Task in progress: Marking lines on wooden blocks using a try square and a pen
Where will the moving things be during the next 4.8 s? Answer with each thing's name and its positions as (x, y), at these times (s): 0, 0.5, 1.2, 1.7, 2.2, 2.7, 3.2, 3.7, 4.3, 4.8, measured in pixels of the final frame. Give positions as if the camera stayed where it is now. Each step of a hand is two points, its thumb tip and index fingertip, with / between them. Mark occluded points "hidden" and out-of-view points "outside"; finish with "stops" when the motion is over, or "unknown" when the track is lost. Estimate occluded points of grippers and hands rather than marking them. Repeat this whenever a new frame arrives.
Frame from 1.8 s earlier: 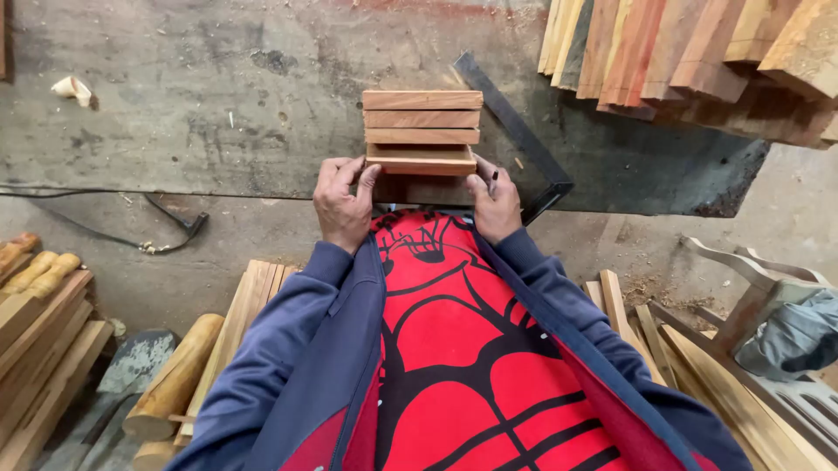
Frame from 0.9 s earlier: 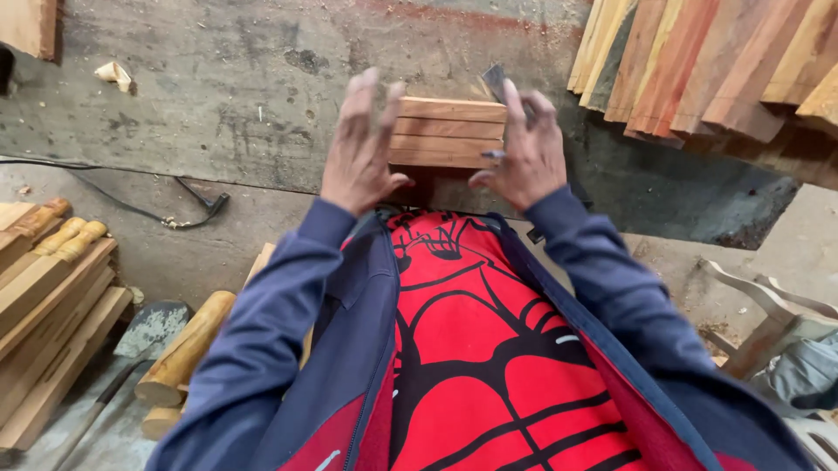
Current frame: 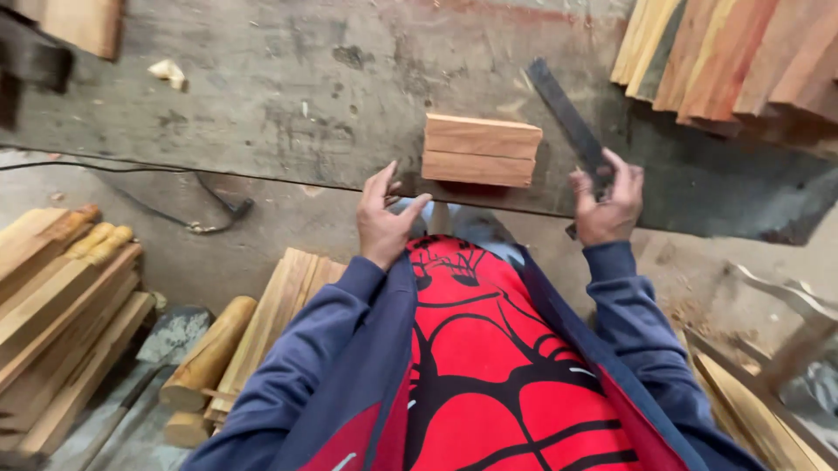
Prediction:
reddish wooden block: (477, 170) (472, 177) (429, 199) (298, 171) (280, 162) (283, 156) stops
metal try square with black handle: (574, 128) (581, 144) (631, 202) (545, 216) (389, 207) (385, 190) (339, 183) (332, 178) (342, 175) (321, 168)
ballpoint pen: hidden hidden (659, 277) (611, 282) (464, 236) (456, 208) (440, 189) (422, 176) (432, 176) (428, 189)
left hand: (428, 197)/(395, 163) (436, 178)/(409, 160) (382, 201)/(370, 194) (246, 157)/(246, 158) (204, 158)/(229, 152) (218, 176)/(212, 169) (215, 179)/(213, 178) (221, 177)/(225, 172) stops
right hand: (572, 175)/(603, 151) (600, 192)/(629, 188) (633, 248)/(640, 253) (611, 252)/(588, 268) (443, 210)/(445, 238) (435, 184)/(440, 212) (416, 169)/(424, 199) (397, 161)/(406, 192) (418, 155)/(414, 187) (418, 167)/(422, 166)

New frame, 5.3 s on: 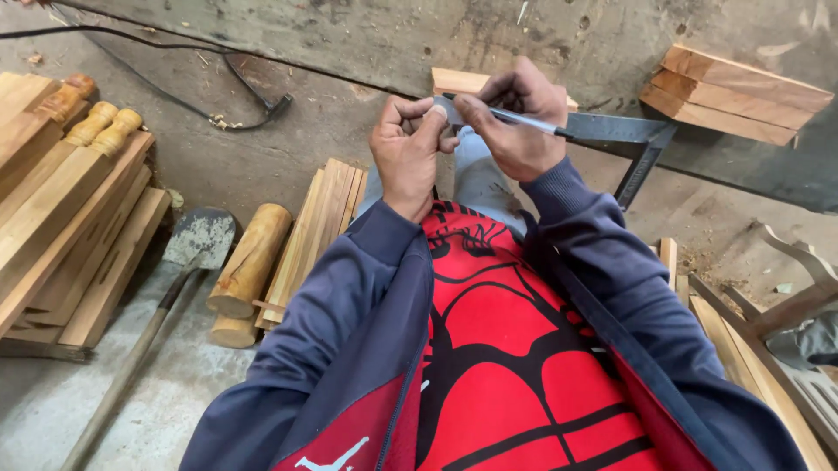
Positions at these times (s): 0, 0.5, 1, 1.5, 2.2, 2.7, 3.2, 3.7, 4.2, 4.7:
reddish wooden block: (469, 82) (469, 82) (469, 82) (469, 82) (469, 82) outside (534, 56) (523, 49) stops
metal try square with black handle: (596, 128) (586, 127) (586, 125) (530, 119) (538, 128) outside outside outside (565, 76) (572, 86)
ballpoint pen: (513, 116) (519, 117) (519, 118) (606, 121) (602, 179) (788, 316) outside (818, 357) (659, 162) (529, 102)
left hand: (439, 109)/(432, 113) (438, 107)/(430, 112) (439, 107)/(429, 112) (439, 109)/(430, 113) (461, 61)/(455, 65) outside (512, 102)/(529, 47) (600, 185)/(634, 116) (463, 43)/(461, 53) (496, 57)/(490, 56)
right hand: (458, 93)/(488, 104) (476, 78)/(502, 110) (479, 76)/(505, 109) (574, 70)/(579, 95) (593, 168)/(592, 164) (781, 273)/(794, 266) outside (815, 340)/(789, 305) (640, 129)/(643, 123) (519, 93)/(522, 77)

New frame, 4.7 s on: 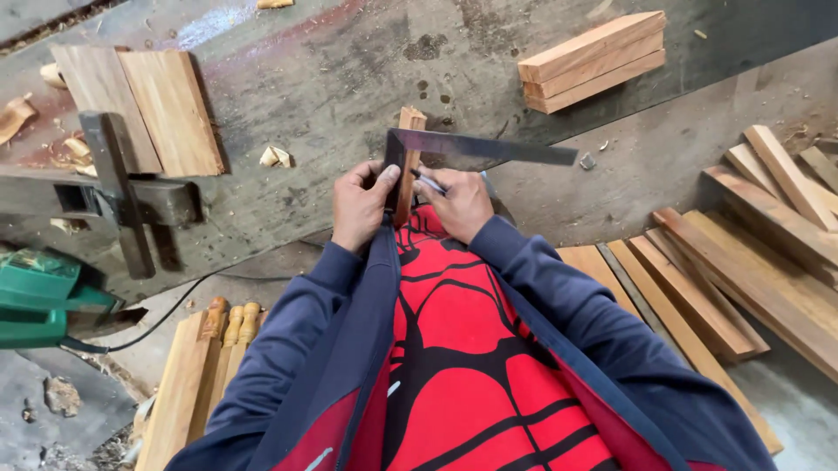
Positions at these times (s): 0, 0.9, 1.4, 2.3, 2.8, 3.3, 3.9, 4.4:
reddish wooden block: (409, 162) (409, 162) (409, 162) (409, 162) (409, 162) (409, 162) (391, 157) (427, 163)
metal try square with black handle: (461, 145) (459, 147) (458, 152) (417, 149) (414, 148) (346, 194) (484, 241) outside
ballpoint pen: (429, 183) (423, 174) (424, 174) (466, 126) (427, 112) (493, 219) hidden hidden
left hand: (398, 166)/(396, 167) (387, 167)/(388, 169) (385, 170)/(386, 173) (381, 174)/(381, 179) (383, 173)/(383, 178) (312, 208)/(313, 194) (426, 198)/(340, 140) (423, 174)/(421, 147)
right hand: (418, 183)/(414, 173) (407, 180)/(410, 171) (418, 172)/(418, 173) (439, 126)/(446, 125) (420, 119)/(431, 130) (443, 217)/(435, 225) (427, 182)/(394, 153) (695, 42)/(677, 71)

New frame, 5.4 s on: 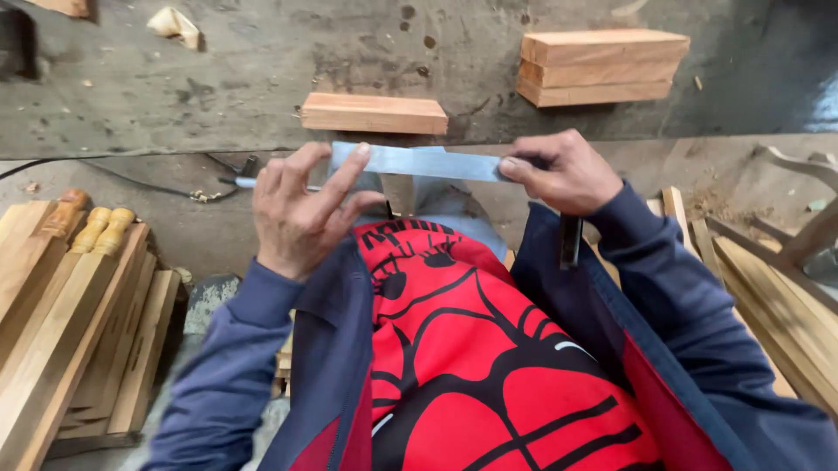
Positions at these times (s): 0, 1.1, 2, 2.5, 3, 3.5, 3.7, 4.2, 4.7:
metal try square with black handle: (445, 164) (422, 131) stops
ballpoint pen: (251, 183) (227, 112) (233, 114) (218, 112) stops
left hand: (374, 190)/(364, 151) (333, 117)/(339, 120) (322, 129)/(337, 123) (318, 114)/(325, 113) (320, 118)/(326, 114) (318, 118)/(325, 115) (316, 118)/(324, 114) stops
right hand: (510, 166)/(511, 177) (453, 136)/(450, 124) (450, 125)/(453, 131) (449, 126)/(451, 132) (450, 122)/(448, 129) (450, 123)/(451, 129) (450, 122)/(450, 128) (454, 122)/(451, 129) (449, 126)/(449, 132)

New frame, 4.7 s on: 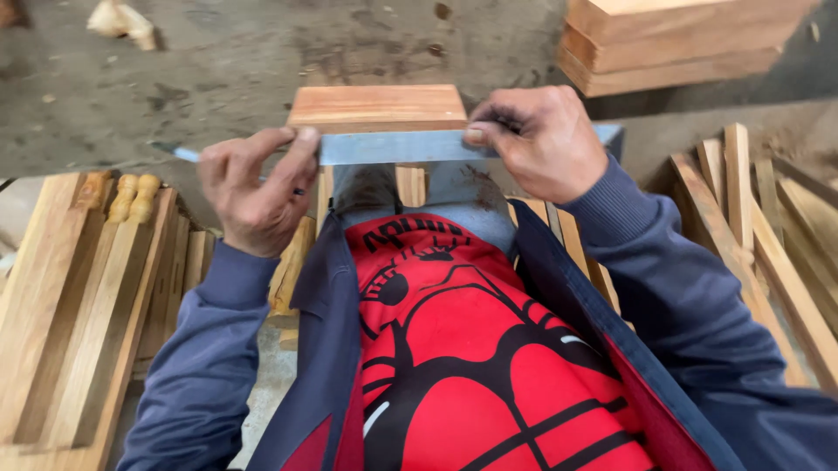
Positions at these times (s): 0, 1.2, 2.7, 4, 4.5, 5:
reddish wooden block: (377, 107) (377, 107) (377, 107) (377, 107) (377, 107) (378, 48)
metal try square with black handle: (439, 145) (431, 142) (726, 90) (308, 99) (356, 49) (347, 6)
ballpoint pen: (187, 154) (262, 234) (273, 220) (399, 237) (498, 223) (471, 81)
left hand: (302, 144)/(313, 132) (280, 233)/(269, 219) (288, 199)/(303, 216) (446, 215)/(410, 169) (425, 165)/(404, 131) (398, 109)/(383, 63)
right hand: (473, 129)/(473, 137) (467, 122)/(470, 132) (734, 119)/(707, 134) (404, 247)/(412, 192) (458, 120)/(459, 94) (413, 81)/(420, 62)

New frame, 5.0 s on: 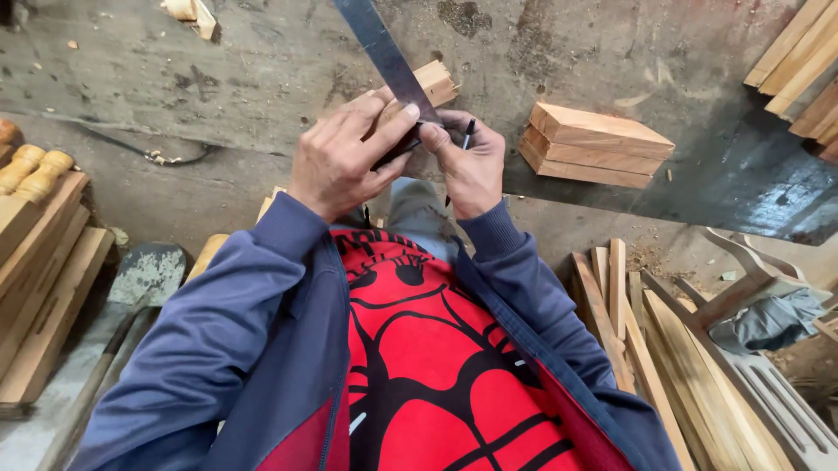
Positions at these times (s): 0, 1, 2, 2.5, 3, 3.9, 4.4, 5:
reddish wooden block: (406, 99) (403, 94) (398, 95) (385, 111) (295, 120) stops
metal try square with black handle: (393, 65) (404, 61) (403, 62) (472, 75) (524, 182) (498, 174) (497, 176) (489, 175)
ballpoint pen: (465, 141) (469, 138) (502, 154) (507, 162) (640, 257) (624, 229) (624, 227) (628, 218)
left hand: (409, 146)/(412, 110) (414, 142)/(417, 106) (410, 144)/(418, 115) (383, 173)/(346, 76) (301, 183)/(230, 85) (390, 153)/(403, 145) (385, 156)/(400, 142) (382, 154)/(399, 147)
right hand: (424, 129)/(429, 119) (427, 129)/(430, 116) (490, 141)/(488, 147) (489, 134)/(482, 127) (611, 232)/(606, 214) (595, 198)/(592, 170) (593, 196)/(589, 172) (621, 194)/(620, 173)

